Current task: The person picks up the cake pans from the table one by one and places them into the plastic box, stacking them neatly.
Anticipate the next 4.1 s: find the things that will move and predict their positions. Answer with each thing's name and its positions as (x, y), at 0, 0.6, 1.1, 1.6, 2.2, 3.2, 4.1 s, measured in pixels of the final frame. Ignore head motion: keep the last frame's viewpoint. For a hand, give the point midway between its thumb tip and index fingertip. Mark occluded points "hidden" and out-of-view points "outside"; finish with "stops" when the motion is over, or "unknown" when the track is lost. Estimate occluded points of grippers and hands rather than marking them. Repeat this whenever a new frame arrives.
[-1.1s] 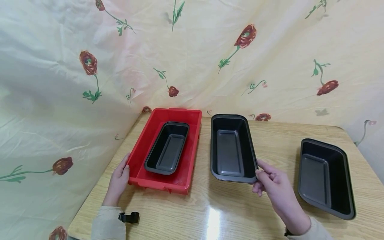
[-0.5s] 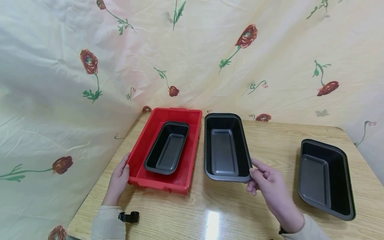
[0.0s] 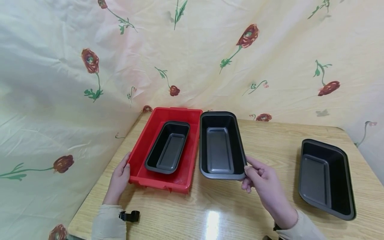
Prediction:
black loaf pan: (222, 145) (214, 144) (207, 143) (202, 142) (196, 141) (187, 141) (177, 143)
right hand: (250, 161) (241, 158) (234, 156) (229, 155) (221, 153) (212, 151) (200, 153)

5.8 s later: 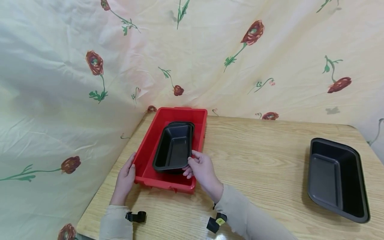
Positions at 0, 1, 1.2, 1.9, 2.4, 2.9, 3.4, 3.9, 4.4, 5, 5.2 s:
right hand: (195, 153) (195, 157) (194, 158) (197, 163) (206, 163) (218, 163) (231, 165) (246, 165) (259, 169) (273, 172) (280, 173)

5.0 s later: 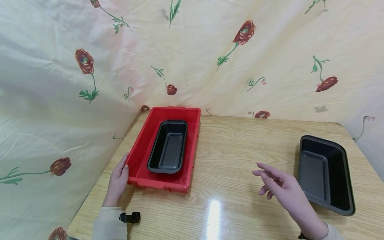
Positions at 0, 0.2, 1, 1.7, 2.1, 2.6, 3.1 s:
right hand: (265, 169) (271, 170) (292, 175) (310, 179) (319, 181) (335, 182) (358, 190)

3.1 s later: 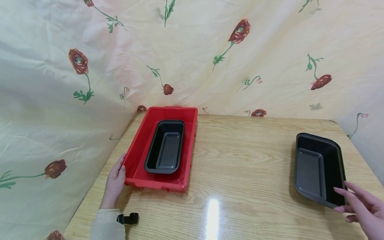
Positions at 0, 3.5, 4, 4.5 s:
black loaf pan: (320, 171) hidden hidden (311, 168)

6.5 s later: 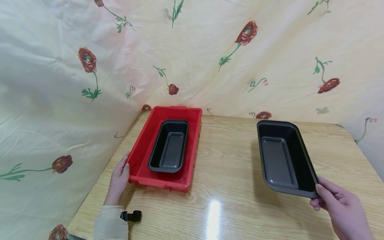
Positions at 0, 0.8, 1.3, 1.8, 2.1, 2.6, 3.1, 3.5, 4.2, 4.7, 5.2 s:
black loaf pan: (286, 159) (277, 156) (272, 154) (268, 151) (266, 150) (259, 148) (250, 145) (243, 144) (231, 144) (224, 144) (217, 143)
right hand: (320, 181) (313, 178) (307, 175) (303, 171) (301, 170) (293, 167) (283, 163) (274, 162) (261, 157) (255, 157) (247, 155)

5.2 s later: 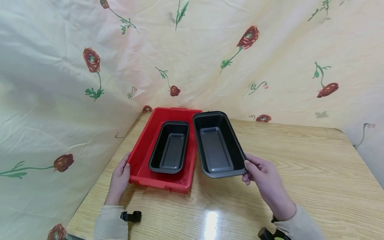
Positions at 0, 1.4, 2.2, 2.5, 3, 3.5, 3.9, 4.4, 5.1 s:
black loaf pan: (218, 144) (202, 140) (192, 141) (189, 141) (183, 141) (179, 141) (176, 141) (174, 143) (172, 143)
right hand: (248, 157) (229, 152) (218, 152) (215, 152) (208, 151) (202, 151) (199, 150) (196, 150) (193, 151)

